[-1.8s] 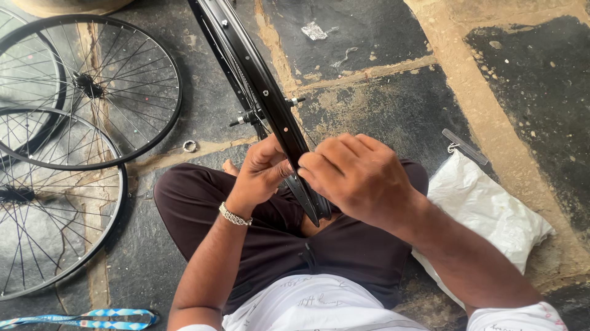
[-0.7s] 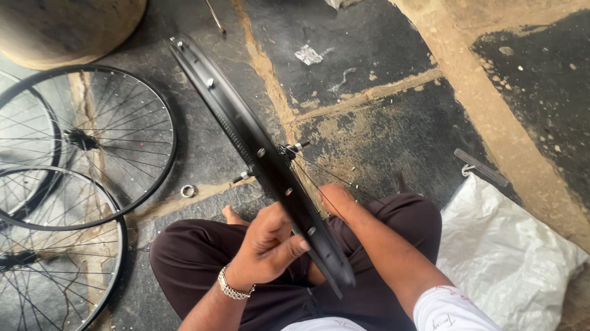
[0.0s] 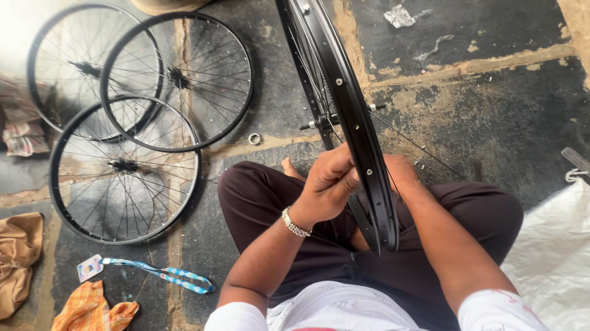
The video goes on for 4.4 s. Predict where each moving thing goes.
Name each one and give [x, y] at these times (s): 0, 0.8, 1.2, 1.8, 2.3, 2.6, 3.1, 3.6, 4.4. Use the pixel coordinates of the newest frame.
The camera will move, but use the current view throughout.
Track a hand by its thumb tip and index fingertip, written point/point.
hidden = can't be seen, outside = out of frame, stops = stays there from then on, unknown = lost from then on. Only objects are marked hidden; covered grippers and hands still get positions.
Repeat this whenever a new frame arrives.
partly laced black bicycle wheel: [343, 115] [324, 120] [327, 125] [336, 116] [335, 118] [325, 117] [326, 120] [332, 118] [321, 122]
small silver spoke nipple: hidden hidden [395, 214] [394, 220] [399, 231] [401, 221] [394, 223] [371, 206] hidden
left hand: [368, 173]/[373, 167] [341, 167]/[343, 162] [351, 154]/[365, 143] [343, 155]/[345, 144] [373, 202]/[367, 188] [357, 192]/[369, 199] [352, 188]/[372, 189] [359, 190]/[373, 197] [358, 197]/[372, 190]
right hand: [378, 165]/[382, 164] [420, 202]/[416, 196] [403, 213]/[395, 213] [406, 212]/[388, 216] [408, 227]/[396, 226] [410, 215]/[406, 220] [397, 225]/[397, 213] [368, 213]/[380, 207] [365, 205]/[368, 203]

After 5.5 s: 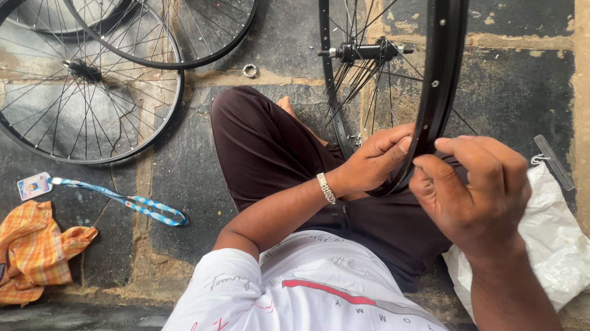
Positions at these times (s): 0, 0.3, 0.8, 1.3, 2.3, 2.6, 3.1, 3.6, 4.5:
partly laced black bicycle wheel: [380, 52] [380, 52] [381, 53] [378, 54] [394, 57] [405, 56] [411, 51] [406, 53] [408, 56]
left hand: [410, 144]/[434, 137] [410, 142]/[421, 150] [410, 143]/[423, 146] [402, 142]/[413, 154] [415, 145]/[429, 149] [439, 141]/[435, 149] [370, 91]/[360, 95] [399, 109]/[396, 126] [369, 77]/[375, 64]
right hand: [424, 155]/[424, 156] [415, 155]/[429, 153] [419, 158]/[430, 154] [404, 166]/[429, 152] [375, 188]/[402, 168] [377, 185]/[395, 173] [413, 145]/[432, 143] [392, 153]/[391, 146] [390, 159]/[386, 154]

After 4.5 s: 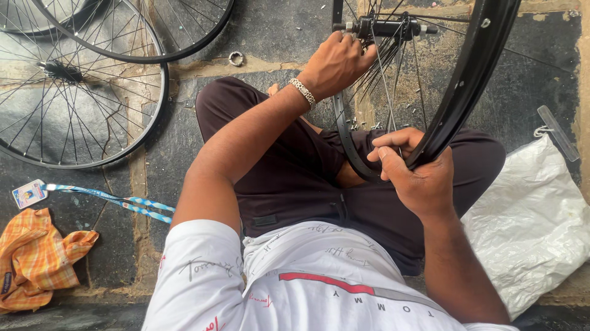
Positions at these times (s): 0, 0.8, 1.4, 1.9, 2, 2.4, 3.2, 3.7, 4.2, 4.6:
partly laced black bicycle wheel: [401, 32] [399, 35] [422, 29] [421, 36] [425, 36] [417, 41] [424, 42] [434, 43] [450, 47] [462, 40]
left hand: [361, 57]/[367, 42] [352, 88]/[349, 79] [390, 118]/[393, 104] [410, 126]/[400, 127] [408, 129]/[398, 130] [415, 140]/[405, 139] [419, 141]/[407, 142] [417, 144]/[409, 144] [423, 147]/[415, 146] [424, 146]/[416, 145]
right hand: [384, 150]/[379, 144] [384, 150]/[382, 141] [388, 150]/[384, 143] [452, 128]/[492, 94] [463, 59]/[523, 15] [413, 70]/[411, 60] [399, 55]/[393, 48] [447, 38]/[436, 32] unknown

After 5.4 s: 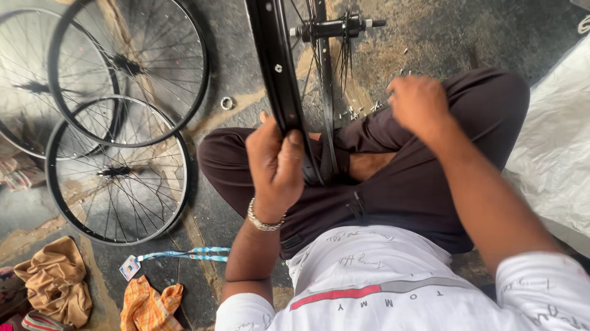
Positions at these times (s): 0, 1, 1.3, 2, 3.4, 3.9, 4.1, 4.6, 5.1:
partly laced black bicycle wheel: [309, 37] [293, 34] [292, 42] [267, 61] [264, 57] [286, 54] [290, 50] [288, 57] [268, 80]
left hand: [295, 128]/[301, 133] [293, 147]/[298, 110] [295, 155]/[300, 129] [294, 148]/[289, 135] [301, 146]/[297, 130] [304, 131]/[314, 116] [311, 124]/[313, 114] [320, 119]/[316, 118] [323, 124]/[328, 113]
right hand: [386, 100]/[387, 90] [359, 108]/[358, 107] [372, 97]/[371, 96] [379, 137]/[372, 135] [287, 153]/[280, 145] [283, 148]/[296, 151] [282, 145]/[296, 152] [287, 148]/[294, 147] [317, 138]/[322, 135]

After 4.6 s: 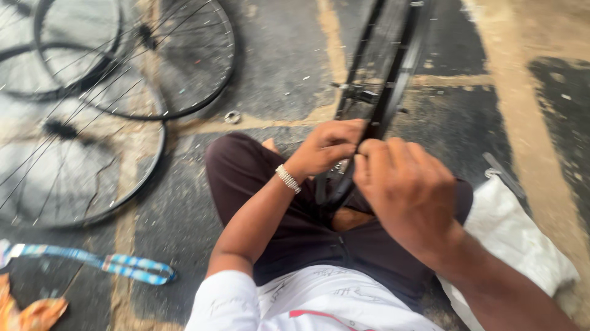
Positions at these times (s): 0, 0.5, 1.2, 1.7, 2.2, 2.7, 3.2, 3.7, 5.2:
partly laced black bicycle wheel: [373, 95] [350, 103] [336, 102] [338, 87] [327, 83] [322, 82] [324, 83] [323, 82] [322, 91]
left hand: [356, 152]/[354, 150] [376, 152]/[378, 146] [381, 158]/[385, 152] [377, 133]/[390, 129] [371, 127]/[385, 125] [360, 128]/[374, 122] [361, 129]/[378, 117] [358, 131]/[373, 123] [405, 134]/[408, 113]
right hand: [358, 157]/[371, 156] [384, 157]/[392, 155] [397, 160]/[401, 158] [412, 141]/[417, 137] [398, 138]/[402, 121] [398, 137]/[410, 122] [419, 140]/[428, 131] [419, 143]/[431, 130] [452, 130]/[447, 135]

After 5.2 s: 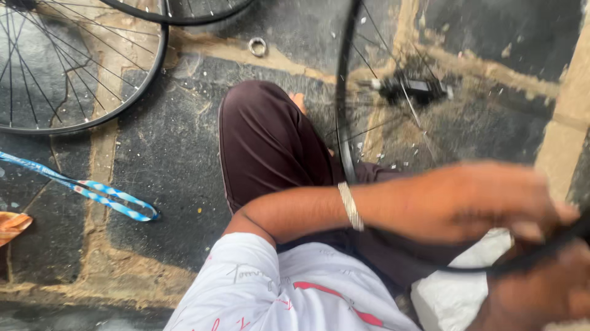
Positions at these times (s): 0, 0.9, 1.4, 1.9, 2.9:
small silver spoke nipple: hidden [537, 222] [539, 227] [538, 225] [529, 235]
left hand: [533, 227]/[558, 208] [518, 224]/[530, 214] [526, 230]/[544, 219] [522, 225]/[538, 213] [338, 15]/[336, 25]
right hand: [574, 234]/[542, 218] [568, 238]/[526, 220] [567, 243]/[523, 224] [564, 243]/[521, 224] [553, 242]/[512, 231]

